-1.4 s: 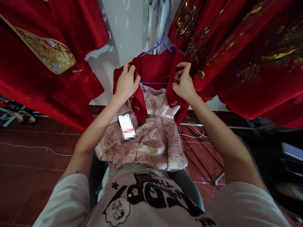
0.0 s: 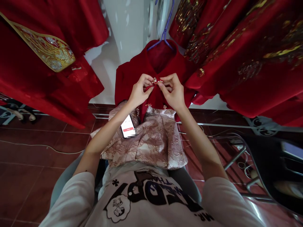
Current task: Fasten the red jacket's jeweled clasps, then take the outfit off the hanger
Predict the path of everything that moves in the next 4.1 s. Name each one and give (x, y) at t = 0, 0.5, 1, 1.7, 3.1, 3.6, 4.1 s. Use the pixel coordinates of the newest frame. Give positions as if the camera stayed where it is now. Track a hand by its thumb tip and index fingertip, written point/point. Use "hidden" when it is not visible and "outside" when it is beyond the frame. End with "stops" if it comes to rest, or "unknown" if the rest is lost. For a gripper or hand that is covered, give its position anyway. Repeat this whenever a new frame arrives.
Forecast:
left hand: (153, 88)/(156, 79) (155, 89)/(156, 86) (154, 89)/(156, 89) (157, 99)/(159, 92) (156, 98)/(163, 103) (153, 100)/(155, 102) (149, 102)/(147, 99)
right hand: (157, 84)/(158, 75) (157, 84)/(157, 79) (156, 88)/(159, 83) (161, 107)/(167, 93) (194, 103)/(197, 97) (161, 107)/(164, 101) (152, 108)/(154, 97)

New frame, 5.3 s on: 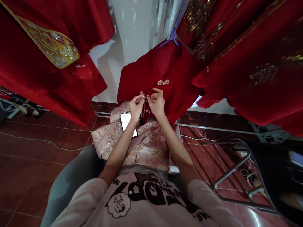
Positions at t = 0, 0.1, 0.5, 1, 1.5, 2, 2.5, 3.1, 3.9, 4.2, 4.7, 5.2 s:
left hand: (144, 98)/(144, 95) (143, 97)/(143, 94) (143, 97)/(144, 95) (143, 99)/(144, 96) (152, 114)/(151, 113) (149, 116)/(151, 114) (148, 113)/(149, 114) (147, 114)/(148, 114) (147, 116)/(148, 111) (145, 115)/(147, 113) (147, 115)/(147, 114) (149, 113)/(148, 113)
right hand: (148, 98)/(153, 89) (148, 98)/(153, 89) (148, 97)/(152, 89) (148, 97)/(151, 89) (159, 110)/(157, 109) (153, 112)/(156, 112) (150, 113)/(153, 112) (150, 114)/(152, 112) (157, 110)/(157, 108) (150, 114)/(152, 112) stops

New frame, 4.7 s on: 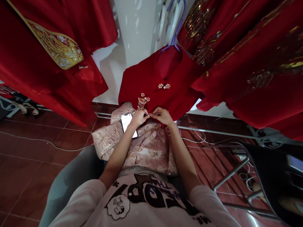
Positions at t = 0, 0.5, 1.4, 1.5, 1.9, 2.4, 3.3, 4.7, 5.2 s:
red jacket with jeweled clasps: (160, 86) (160, 86) (161, 87) (161, 87) (162, 86) (162, 85) (166, 85) (167, 70) (158, 86)
pink brocade dress: (148, 143) (148, 143) (148, 143) (148, 143) (148, 143) (148, 143) (148, 143) (153, 131) (154, 132)
left hand: (148, 116)/(148, 115) (150, 114)/(149, 115) (153, 114)/(148, 114) (153, 113)/(148, 114) (145, 98)/(147, 99) (146, 98)/(146, 99) (163, 88)/(164, 85) (151, 72)/(142, 70) (131, 69)/(127, 73)
right hand: (149, 115)/(154, 114) (150, 114)/(155, 113) (150, 117)/(154, 114) (150, 117)/(154, 114) (157, 117)/(160, 115) (158, 119)/(159, 116) (161, 122)/(161, 120) unknown

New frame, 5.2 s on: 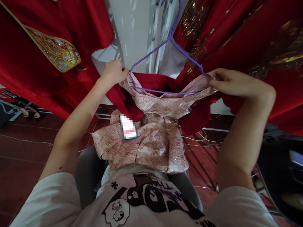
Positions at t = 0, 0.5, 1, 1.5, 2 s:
red jacket with jeweled clasps: (154, 85) (129, 102) stops
left hand: (128, 70)/(125, 74) (123, 95)/(120, 99) (158, 97)/(157, 100) (152, 99)/(154, 103) (153, 100)/(156, 106)

